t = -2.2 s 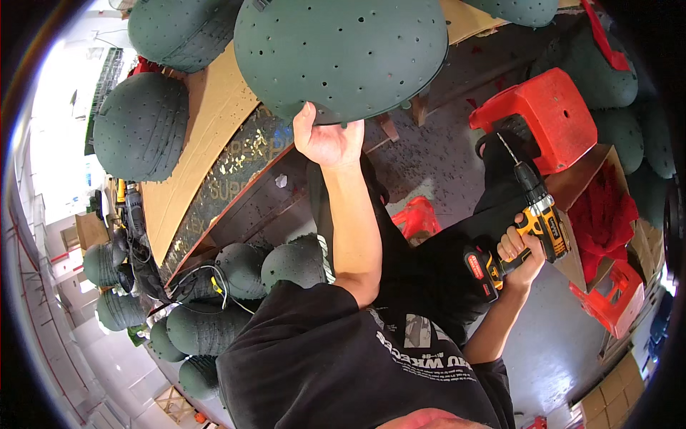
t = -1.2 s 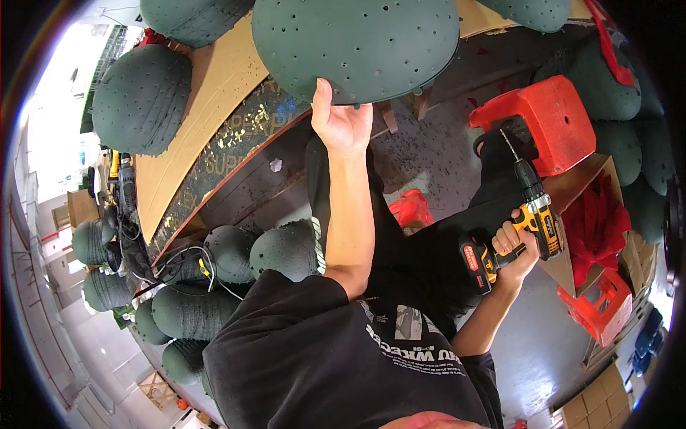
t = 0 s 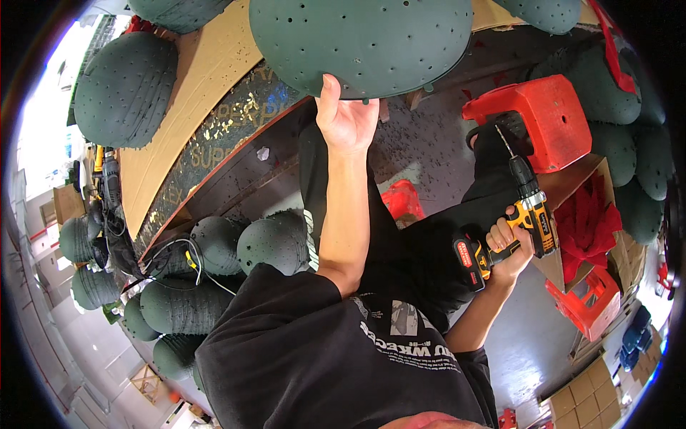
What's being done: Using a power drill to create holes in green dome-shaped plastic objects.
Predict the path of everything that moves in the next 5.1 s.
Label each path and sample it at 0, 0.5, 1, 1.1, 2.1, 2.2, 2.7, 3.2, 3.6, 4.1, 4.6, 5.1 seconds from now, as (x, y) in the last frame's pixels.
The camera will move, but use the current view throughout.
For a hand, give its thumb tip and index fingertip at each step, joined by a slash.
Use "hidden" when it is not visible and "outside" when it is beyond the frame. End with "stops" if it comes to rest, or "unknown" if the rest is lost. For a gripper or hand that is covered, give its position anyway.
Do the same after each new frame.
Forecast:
yellow and black cordless drill: (525, 217) (524, 214) (525, 214) (524, 214) (525, 214) (525, 214) (526, 208) (450, 82) (457, 85) (460, 79) (472, 244) (444, 247)
green perforated plastic dome: (360, 32) (356, 29) (365, 32) (364, 30) (360, 31) (359, 32) (364, 42) (357, 52) (361, 61) (368, 59) (382, 58) (388, 55)
left hand: (316, 75)/(329, 47) (307, 83)/(324, 54) (339, 82)/(346, 58) (337, 81)/(343, 57) (335, 81)/(332, 62) (334, 83)/(331, 64) (337, 85)/(338, 63) (348, 90)/(352, 64) (362, 82)/(353, 61) (376, 87)/(361, 66) (377, 81)/(356, 62) (385, 86)/(371, 70)
right hand: (518, 228)/(510, 208) (517, 227)/(510, 208) (515, 225)/(508, 206) (515, 225)/(508, 207) (514, 224)/(507, 207) (515, 225)/(507, 207) (503, 210)/(502, 190) (405, 85)/(441, 69) (406, 86)/(436, 54) (400, 69)/(424, 67) (426, 234)/(436, 211) (425, 241)/(428, 220)

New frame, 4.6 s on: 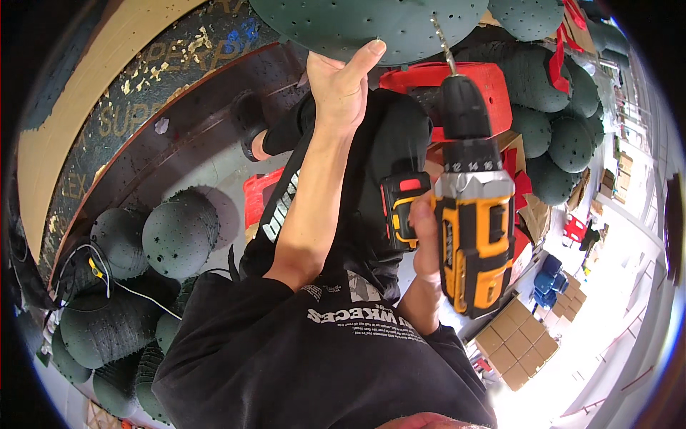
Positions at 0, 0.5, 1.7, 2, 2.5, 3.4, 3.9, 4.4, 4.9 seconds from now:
yellow and black cordless drill: (469, 209) (438, 213) (481, 238) (484, 180) (479, 171) (480, 185) (481, 182) (484, 185) (481, 180)
green perforated plastic dome: (368, 19) (370, 18) (364, 14) outside outside outside outside outside outside
left hand: (378, 41)/(357, 16) (375, 48)/(361, 28) (374, 47)/(366, 24) (357, 103)/(352, 85) (349, 52)/(347, 46) outside outside unknown
right hand: (421, 201)/(430, 179) (416, 208)/(418, 187) (438, 237)/(448, 210) (471, 183)/(463, 166) (478, 180)/(467, 161) (482, 194)/(472, 174) stops

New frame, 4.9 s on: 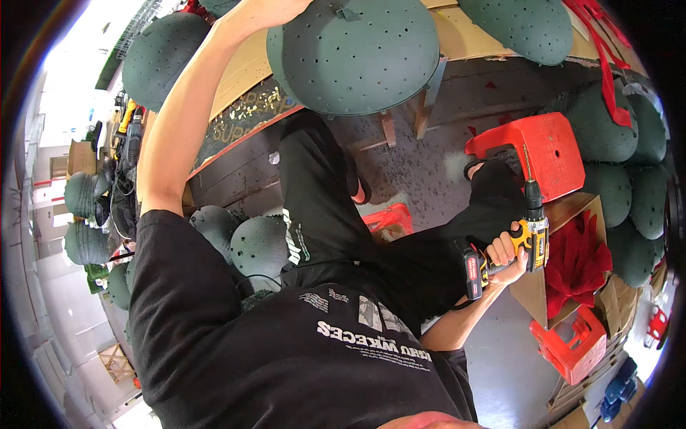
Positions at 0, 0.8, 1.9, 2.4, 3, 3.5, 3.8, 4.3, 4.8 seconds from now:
yellow and black cordless drill: (528, 236) (525, 228) (529, 229) (529, 229) (534, 229) (536, 222) (540, 223) (537, 226) (461, 99)
green perforated plastic dome: (354, 50) (356, 58) (349, 52) (337, 51) (347, 49) (354, 46) (331, 37) (312, 45) (320, 52)
left hand: outside outside outside outside outside outside outside (289, 2)/outside outside
right hand: (524, 250)/(516, 225) (521, 242)/(511, 217) (519, 242)/(513, 217) (519, 243)/(513, 217) (522, 238)/(520, 211) (522, 230)/(520, 200) (526, 228)/(526, 199) (515, 230)/(517, 198) (427, 171)/(433, 131)

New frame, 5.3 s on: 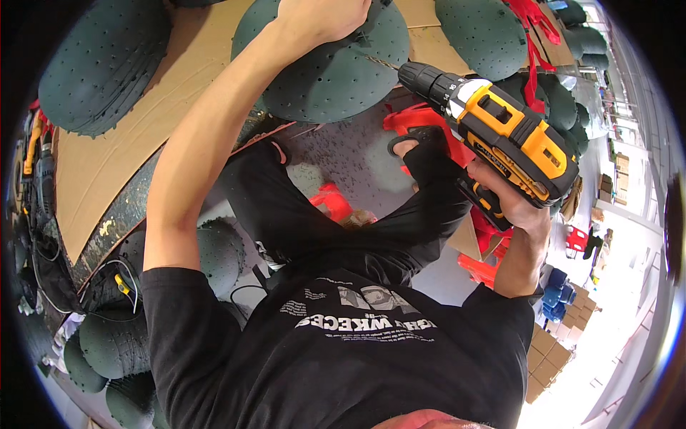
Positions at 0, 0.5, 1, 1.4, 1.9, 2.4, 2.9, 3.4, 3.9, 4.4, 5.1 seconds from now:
yellow and black cordless drill: (498, 131) (503, 127) (507, 123) (516, 106) (444, 49) (543, 109) (531, 180) (515, 175) (503, 174) (517, 166) (499, 117)
green perforated plastic dome: (322, 56) (322, 57) (323, 55) (326, 56) (313, 59) (319, 50) (323, 47) (340, 51) (329, 44) (319, 58) (313, 64)
left hand: outside outside outside outside outside outside (321, 121)/(339, 100) (301, 75)/(298, 66) outside (332, 10)/outside (328, 19)/(312, 6)

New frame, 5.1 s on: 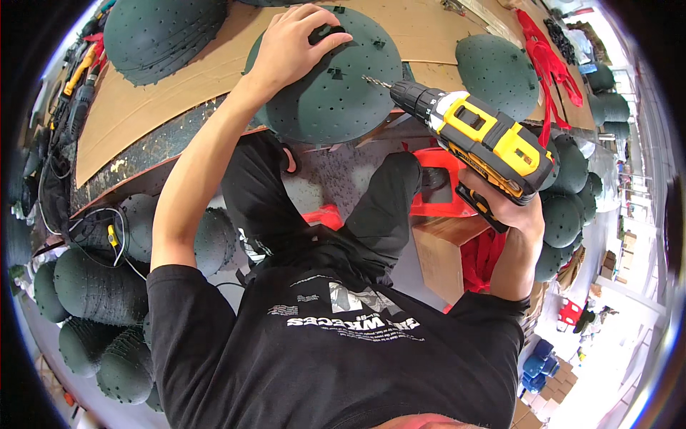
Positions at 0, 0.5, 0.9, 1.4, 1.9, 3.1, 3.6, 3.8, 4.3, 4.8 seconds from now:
yellow and black cordless drill: (482, 139) (482, 127) (483, 122) (435, 80) (553, 202) (516, 208) (520, 211) (521, 208) (506, 180) (482, 135)
green perforated plastic dome: (325, 74) (320, 74) (314, 71) (311, 74) (322, 75) (338, 76) (327, 74) (331, 68) (319, 84) (312, 83)
left hand: (343, 37)/(332, 24) (344, 36)/(334, 24) (345, 35)/(334, 23) (345, 33)/(333, 22) (346, 90)/(350, 64) (347, 70)/(326, 64) (330, 19)/(305, 17) (336, 21)/(312, 10) (333, 44)/(319, 35) (328, 50)/(322, 33)
right hand: (463, 179)/(466, 152) (464, 171)/(466, 141) (479, 164)/(474, 135) (449, 122)/(436, 84) (528, 227)/(536, 204) (500, 233)/(507, 216) (501, 229)/(505, 217) (501, 224)/(505, 213) (486, 205)/(488, 191) (467, 176)/(469, 147)

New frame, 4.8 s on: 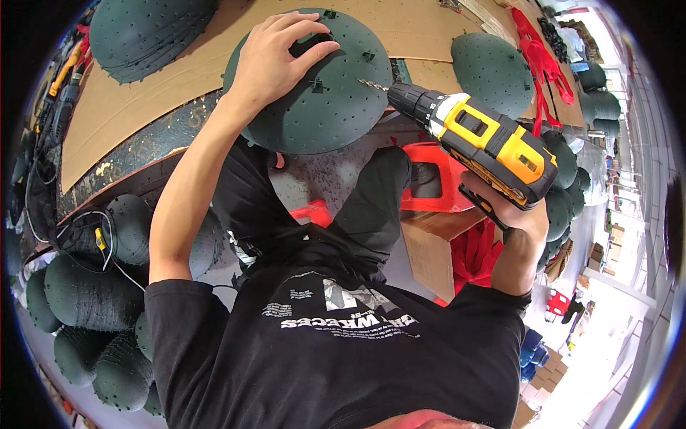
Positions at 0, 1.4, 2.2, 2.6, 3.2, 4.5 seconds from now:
yellow and black cordless drill: (485, 142) (437, 96) (534, 169) (453, 168) (381, 188) (381, 197)
green perforated plastic dome: (309, 80) (308, 81) (322, 87) (322, 87) (327, 86) (180, 243)
left hand: (327, 46)/(322, 28) (334, 45)/(323, 33) (341, 59)/(339, 26) (330, 222)/(342, 212) (312, 45)/(302, 35) (164, 248)/(164, 253)
right hand: (467, 181)/(471, 153) (448, 137)/(446, 98) (512, 185)/(501, 167) (442, 179)/(440, 167) (389, 194)/(386, 186) (390, 202)/(385, 195)

